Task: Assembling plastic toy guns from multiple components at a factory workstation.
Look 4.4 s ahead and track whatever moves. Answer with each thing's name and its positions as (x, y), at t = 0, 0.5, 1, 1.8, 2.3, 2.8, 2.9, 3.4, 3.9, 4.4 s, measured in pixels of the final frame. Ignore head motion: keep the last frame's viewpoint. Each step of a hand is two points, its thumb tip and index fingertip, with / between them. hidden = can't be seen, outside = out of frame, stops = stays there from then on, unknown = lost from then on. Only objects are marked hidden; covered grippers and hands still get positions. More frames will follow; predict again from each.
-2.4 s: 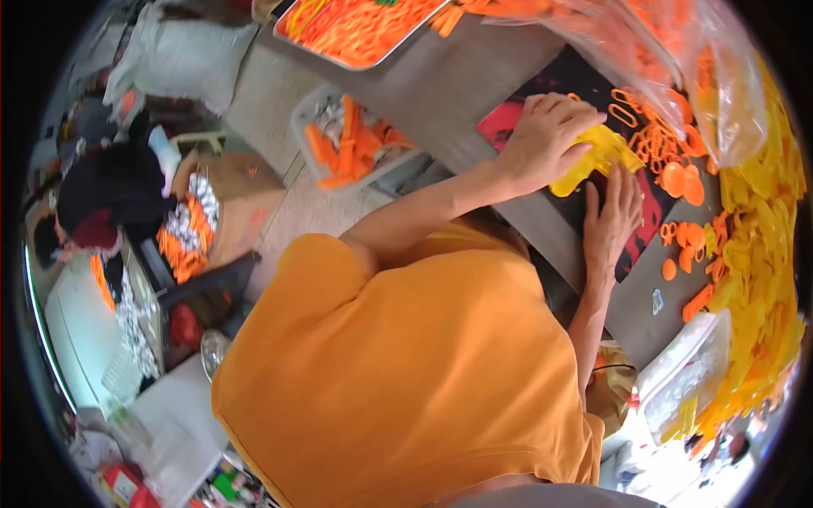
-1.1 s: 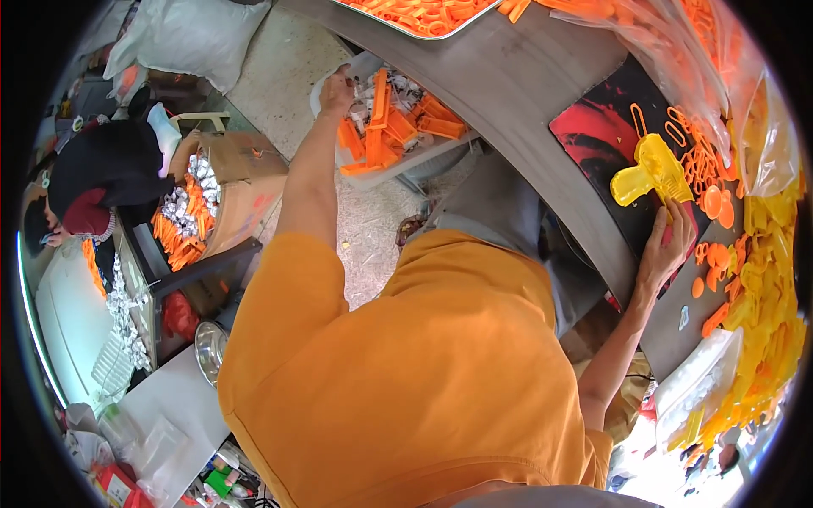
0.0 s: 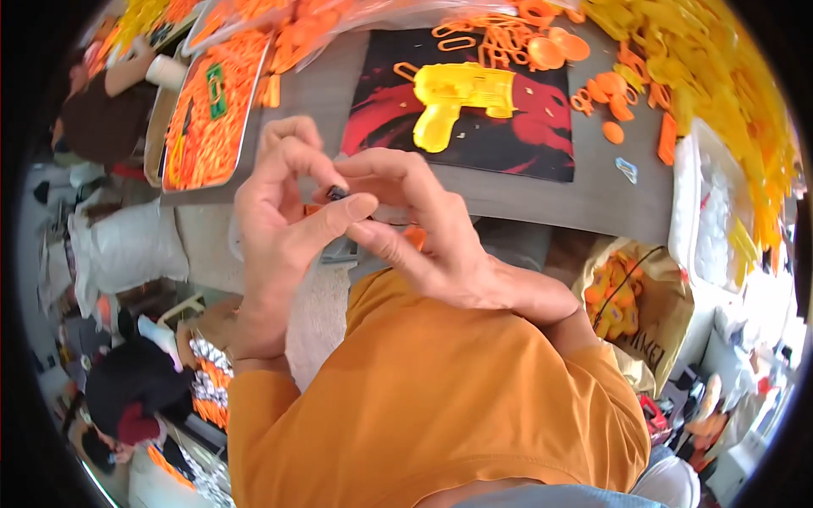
yellow toy gun shell half: (457, 94) (457, 94) (462, 93) (468, 92) (460, 93) (465, 79) (467, 78) (472, 77) (459, 73) (459, 80)
white motor mechanism with tube: hidden (587, 125) (535, 117) (526, 129) (511, 129) (491, 90) stops
orange battery holder: (414, 237) (542, 217) (566, 150) (593, 162) (573, 154) (554, 148) (558, 145) (442, 102) (425, 97) (422, 97)
left hand: (369, 206)/(335, 187) (442, 62)/(427, 50) (456, 94)/(444, 70) (450, 92)/(449, 69) (448, 101)/(447, 70) (469, 96)/(457, 93) (468, 94)/(456, 93) (442, 93)/(419, 66) (433, 114)/(423, 79) (429, 117)/(424, 96)
right hand: (355, 234)/(352, 163) (607, 131)/(599, 126) (494, 104)/(495, 107) (496, 113)/(501, 114) (476, 109)/(495, 107) (565, 171)/(584, 149) (564, 167)/(582, 149) (467, 143)/(456, 110) (460, 129)/(445, 115) (502, 75)/(521, 66)

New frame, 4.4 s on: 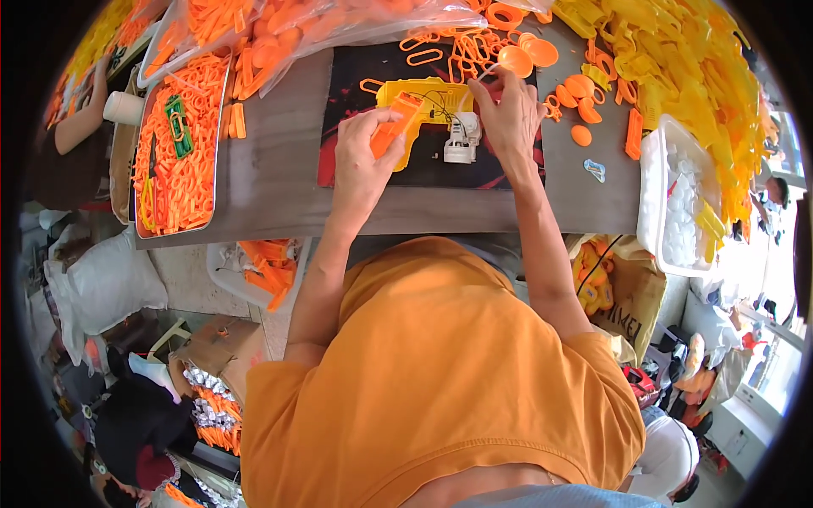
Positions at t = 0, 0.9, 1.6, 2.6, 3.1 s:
white motor mechanism with tube: (462, 137) (462, 137) (488, 111) (491, 123) (489, 134)
orange battery holder: (395, 123) (413, 110) stops
left hand: (401, 139)/(395, 118) (416, 124)/(412, 106) (413, 122)/(408, 107) (413, 128)/(410, 118) (412, 128)/(411, 116)
right hand: (471, 88)/(490, 76) (441, 112)/(440, 90) (465, 128)/(471, 97) (481, 118)/(490, 100) (482, 153)/(472, 115)

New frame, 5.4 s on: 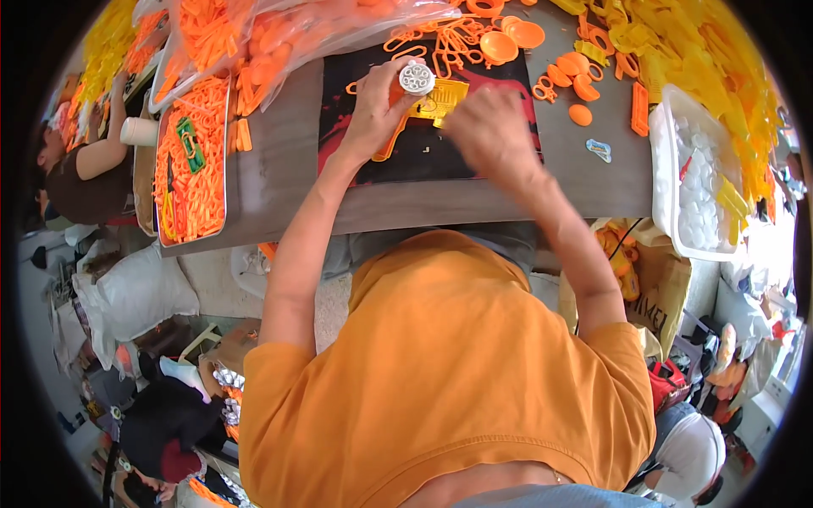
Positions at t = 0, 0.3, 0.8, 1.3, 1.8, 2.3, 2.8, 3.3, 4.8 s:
yellow toy gun shell half: (438, 100) (442, 101) (441, 103) (438, 85) (446, 80) (435, 84) (431, 90) (432, 93) (423, 102)
white motor mechanism with tube: (415, 80) (417, 72) (423, 74) (435, 62) (443, 62) (441, 63) (445, 72) (451, 84) (450, 85)
orange battery holder: (391, 133) (393, 133) (392, 135) (380, 117) (384, 114) (378, 123) (378, 133) (404, 116) (409, 130)
small orange ring trigger: (544, 89) (544, 89) (544, 89) (544, 89) (544, 89) (544, 89) (544, 89) (550, 84) (430, 114)
left hand: (420, 92)/(414, 60) (422, 88)/(415, 57) (429, 91)/(421, 57) (417, 75)/(433, 45) (426, 70)/(443, 50) (419, 73)/(433, 50) (426, 85)/(431, 65) (403, 75)/(396, 64) (427, 96)/(410, 86)
right hand: (448, 135)/(451, 131) (448, 106)/(457, 100) (441, 125)/(451, 83) (429, 105)/(463, 31) (434, 99)/(466, 30) (427, 97)/(463, 33) (432, 105)/(460, 43) (543, 94)/(550, 94) (443, 131)/(434, 111)

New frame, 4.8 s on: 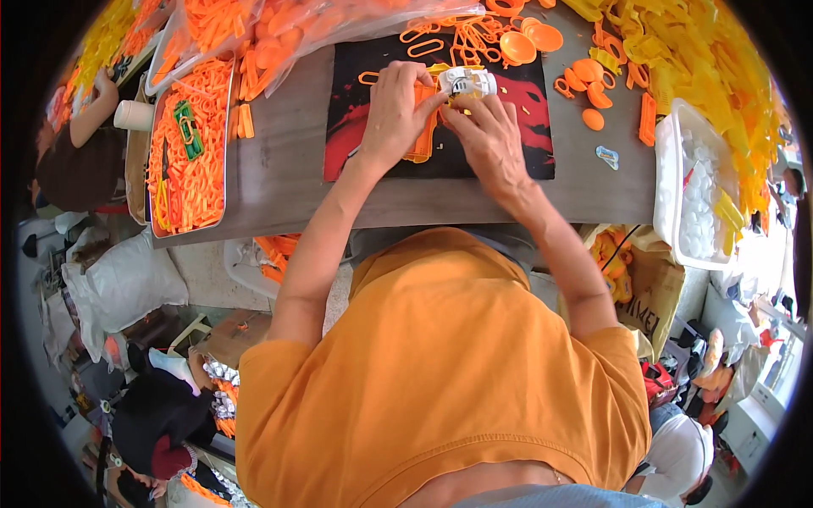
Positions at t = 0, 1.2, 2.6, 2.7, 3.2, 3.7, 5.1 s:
yellow toy gun shell half: (437, 99) (442, 102) (280, 87) stops
white motor mechanism with tube: (466, 84) (449, 83) (310, 60) stops
orange battery holder: (422, 127) hidden (272, 109) stops
small orange ring trigger: (445, 112) hidden (291, 93) stops
yellow toy gun shell half: hidden hidden hidden hidden (612, 9) (461, 102) (433, 93)
left hand: (440, 92)/(424, 81) (429, 108)/(441, 89) (415, 149)/(414, 124) (415, 149)/(414, 123) (413, 151)/(413, 124) (465, 123)/(440, 76) (237, 266)/(229, 262)
right hand: (454, 129)/(448, 108) (453, 103)/(455, 79) (590, 28)/(590, 18) (584, 25)/(585, 16) (625, 14)/(621, 22) (493, 123)/(481, 99) (462, 113)/(458, 92)

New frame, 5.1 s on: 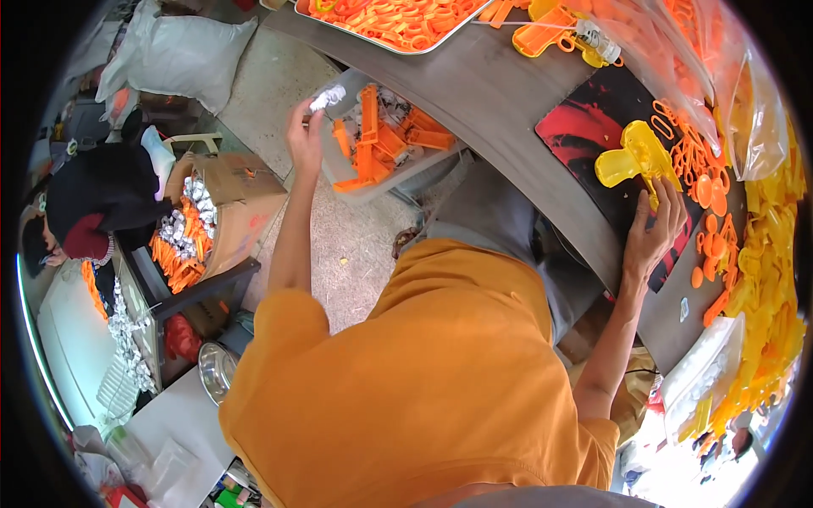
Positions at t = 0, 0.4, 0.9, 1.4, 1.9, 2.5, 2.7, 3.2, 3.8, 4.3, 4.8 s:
white motor mechanism with tube: (328, 98) (483, 168) (634, 291) (735, 351) (747, 306) (683, 233) (681, 231) (674, 227) (671, 224) (667, 210) (667, 210)
orange battery holder: hidden (420, 222) (483, 264) (639, 287) (663, 243) (706, 273) (701, 247) (701, 247) (701, 247) (701, 247) (668, 247)
left hand: (317, 116)/(313, 105) (421, 158)/(446, 147) (568, 242)/(596, 253) (665, 267)/(693, 274) (723, 247)/(732, 229) (629, 141)/(626, 115) (632, 140)/(639, 118) (638, 138)/(653, 129) (632, 141)/(647, 129) (634, 163)/(629, 151) (636, 177)/(644, 150)
right hand: (644, 190)/(656, 176) (604, 157)/(598, 136) (635, 204)/(614, 189) (706, 282)/(720, 194) (708, 248)/(707, 249) (652, 201)/(647, 202) (650, 179)/(646, 180) (646, 184)/(647, 185) (645, 179)/(648, 183) (668, 209)/(678, 193) (663, 263)/(673, 247)

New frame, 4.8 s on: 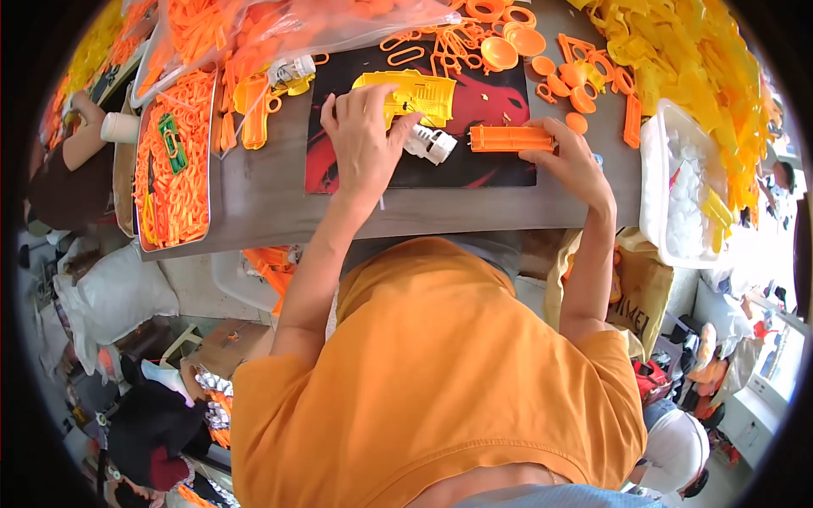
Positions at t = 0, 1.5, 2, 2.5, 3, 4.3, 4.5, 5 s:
yellow toy gun shell half: (412, 97) (406, 94) (389, 89) (386, 91) (413, 88) (410, 98) (407, 99) (421, 111)
white motor mechanism with tube: (429, 144) (446, 109) (441, 134) (441, 134) (443, 133) (451, 109) (449, 108) (439, 90)
orange battery holder: (512, 138) (384, 115) (391, 113) (389, 112) (393, 110) (382, 104) (382, 102) (393, 99)
left hand: (422, 122)/(403, 98) (386, 116)/(375, 95) (402, 122)/(381, 100) (401, 123)/(384, 98) (403, 121)/(388, 96) (396, 132)/(389, 114) (393, 126)/(389, 117) (402, 106)/(401, 75)
right hand: (529, 151)/(528, 126) (453, 122)/(432, 98) (424, 87)/(417, 80) (416, 82)/(411, 78) (431, 146)/(452, 97) (468, 120)/(451, 89) (462, 118)/(450, 87) (444, 95)/(462, 82)

